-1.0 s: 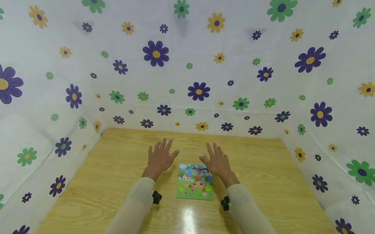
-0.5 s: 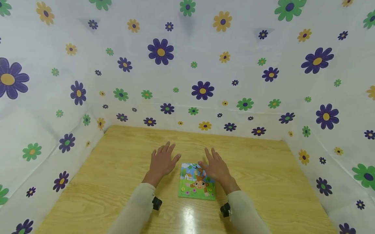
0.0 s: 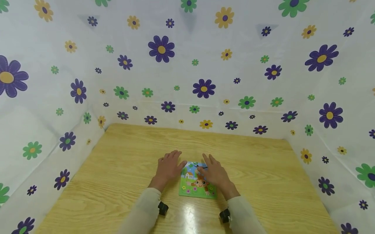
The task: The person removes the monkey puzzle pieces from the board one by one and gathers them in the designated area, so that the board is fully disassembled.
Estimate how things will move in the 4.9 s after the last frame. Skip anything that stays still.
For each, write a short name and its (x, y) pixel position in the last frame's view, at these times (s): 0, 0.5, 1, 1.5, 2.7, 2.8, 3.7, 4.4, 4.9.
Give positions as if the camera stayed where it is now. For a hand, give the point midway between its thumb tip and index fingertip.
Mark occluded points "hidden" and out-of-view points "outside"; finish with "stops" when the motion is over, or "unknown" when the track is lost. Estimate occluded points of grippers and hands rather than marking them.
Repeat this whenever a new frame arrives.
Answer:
puzzle piece with cloud and leaves: (187, 167) (187, 167) (187, 167) (188, 166) (189, 166) (189, 166) (170, 162) (161, 162) (155, 161)
left hand: (185, 156) (189, 164) (189, 166) (190, 166) (190, 165) (189, 164) (171, 159) (162, 158) (155, 157)
right hand: (201, 159) (198, 165) (197, 171) (196, 173) stops

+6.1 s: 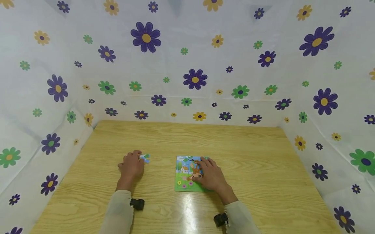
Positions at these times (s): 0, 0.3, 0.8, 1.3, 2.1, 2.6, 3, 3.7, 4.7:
puzzle piece with branch and monkey body: (193, 161) (193, 161) (193, 161) (193, 161) (191, 161) (191, 161) (190, 161) (184, 157) (166, 156)
left hand: (144, 154) (151, 153) (170, 157) (183, 161) (191, 162) (191, 162) (191, 162) (184, 154) (166, 152)

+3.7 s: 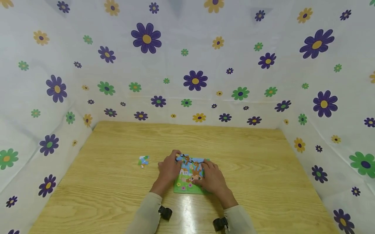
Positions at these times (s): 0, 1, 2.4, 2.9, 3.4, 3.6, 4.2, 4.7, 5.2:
puzzle piece with branch and monkey body: (183, 158) (165, 157) (159, 159) stops
left hand: (183, 155) (166, 154) (158, 156) (172, 156) (185, 160) (188, 161) (200, 165) stops
right hand: (198, 170) (198, 170) (198, 170) (198, 169) (205, 166) (205, 168) (205, 170) unknown

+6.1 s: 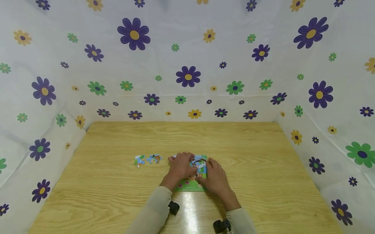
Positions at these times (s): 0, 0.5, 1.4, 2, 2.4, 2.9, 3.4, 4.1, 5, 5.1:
puzzle piece with curved branch and sky: (200, 163) (198, 164) (173, 158) (168, 158) stops
left hand: (196, 161) (197, 163) (174, 154) (167, 153) (167, 153) (174, 160) (180, 168) (180, 170) (178, 168) (176, 169)
right hand: (202, 167) (202, 167) (202, 167) (202, 168) (202, 167) (202, 167) (195, 171) (193, 175) stops

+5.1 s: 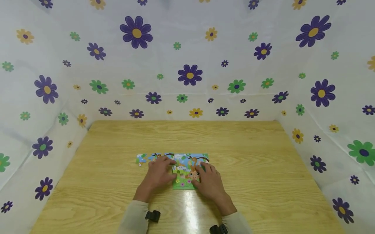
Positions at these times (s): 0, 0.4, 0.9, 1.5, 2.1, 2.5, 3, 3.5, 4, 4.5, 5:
puzzle piece with house and fence: (178, 169) (170, 168) (159, 168) (145, 169) (141, 169) stops
left hand: (178, 167) (171, 165) (158, 165) (142, 166) (143, 164) (159, 165) (173, 167) (187, 170) (189, 168) (190, 168) (192, 166)

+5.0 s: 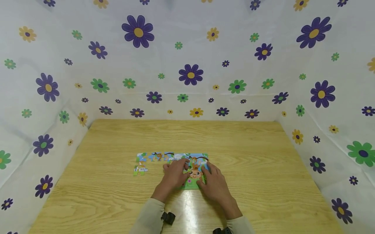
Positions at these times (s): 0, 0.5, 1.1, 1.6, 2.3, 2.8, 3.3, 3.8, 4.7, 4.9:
puzzle piece with monkey face: (193, 172) (192, 171) (190, 170) (185, 170) (164, 170) (157, 171) (154, 170) stops
left hand: (192, 165) (189, 165) (190, 170) (183, 168) (164, 167) (156, 168) (154, 166) (166, 166) (192, 169) (195, 169)

